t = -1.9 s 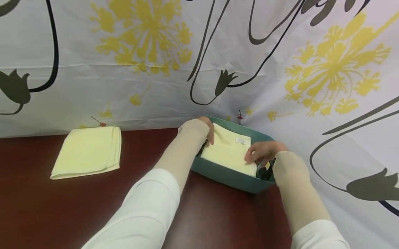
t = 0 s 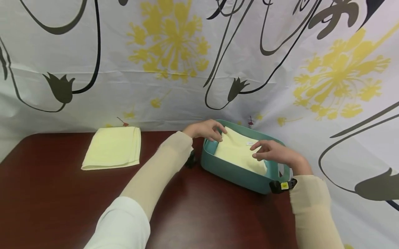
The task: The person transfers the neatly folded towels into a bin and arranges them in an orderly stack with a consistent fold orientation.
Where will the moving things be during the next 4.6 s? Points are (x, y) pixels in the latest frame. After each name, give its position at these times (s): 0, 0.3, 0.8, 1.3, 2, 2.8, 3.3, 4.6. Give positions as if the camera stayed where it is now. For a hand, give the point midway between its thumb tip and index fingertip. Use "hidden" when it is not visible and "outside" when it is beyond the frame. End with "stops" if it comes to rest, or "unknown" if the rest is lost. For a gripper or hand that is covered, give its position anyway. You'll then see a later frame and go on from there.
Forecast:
left hand: (228, 137) (223, 136) (207, 136) (190, 137) (164, 139) (140, 144) (126, 145) (96, 150)
right hand: (256, 154) (246, 151) (225, 146) (210, 143) (194, 145) (178, 148) (169, 150) (148, 151)

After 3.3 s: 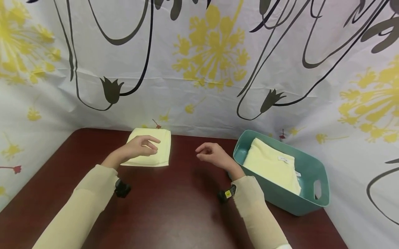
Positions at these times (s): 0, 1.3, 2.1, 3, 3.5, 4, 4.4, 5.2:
left hand: (162, 147) (135, 148) (128, 152) (133, 150) (134, 152) stops
right hand: (201, 155) (180, 154) (175, 155) (167, 153) (164, 154) (166, 153) stops

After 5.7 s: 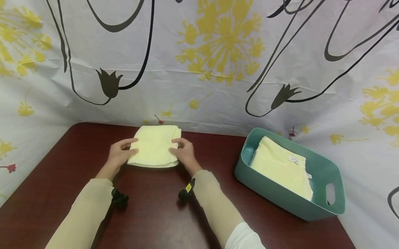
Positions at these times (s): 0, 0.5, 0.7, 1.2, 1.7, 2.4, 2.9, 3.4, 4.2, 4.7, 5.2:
folded pale yellow towel: (156, 146) (158, 141) (159, 140) (164, 138) (173, 136) (193, 135) (209, 135) (225, 136) (250, 139) (265, 141) (277, 145)
left hand: (140, 145) (142, 140) (142, 138) (146, 135) (155, 132) (175, 131) (192, 129) (209, 130) (235, 130) (250, 132) (262, 134)
right hand: (174, 146) (178, 141) (179, 140) (185, 138) (197, 137) (217, 137) (234, 138) (250, 138) (277, 142) (292, 145) (305, 149)

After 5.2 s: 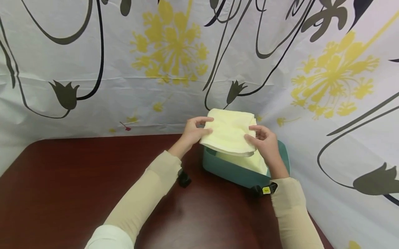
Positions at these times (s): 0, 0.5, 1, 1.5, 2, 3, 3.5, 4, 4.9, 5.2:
folded pale yellow towel: (229, 132) (237, 134) (241, 136) (242, 138) (244, 140) (242, 144) (242, 146) (241, 147) stops
left hand: (216, 125) (225, 126) (230, 127) (232, 127) (234, 130) (230, 139) (230, 142) (227, 143) (227, 147) (227, 148)
right hand: (251, 131) (258, 133) (261, 134) (262, 135) (263, 140) (260, 148) (263, 153) (263, 153) (259, 159) (258, 161)

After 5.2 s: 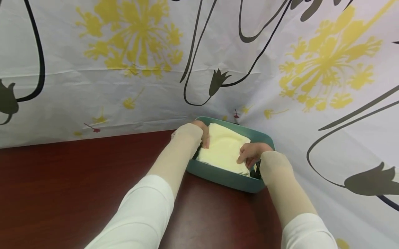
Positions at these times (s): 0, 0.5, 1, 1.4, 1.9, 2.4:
left hand: (210, 147) (209, 146) (209, 146) (209, 148) (206, 146) (190, 147)
right hand: (245, 160) (248, 159) (248, 161) (254, 160) (252, 164) (234, 161)

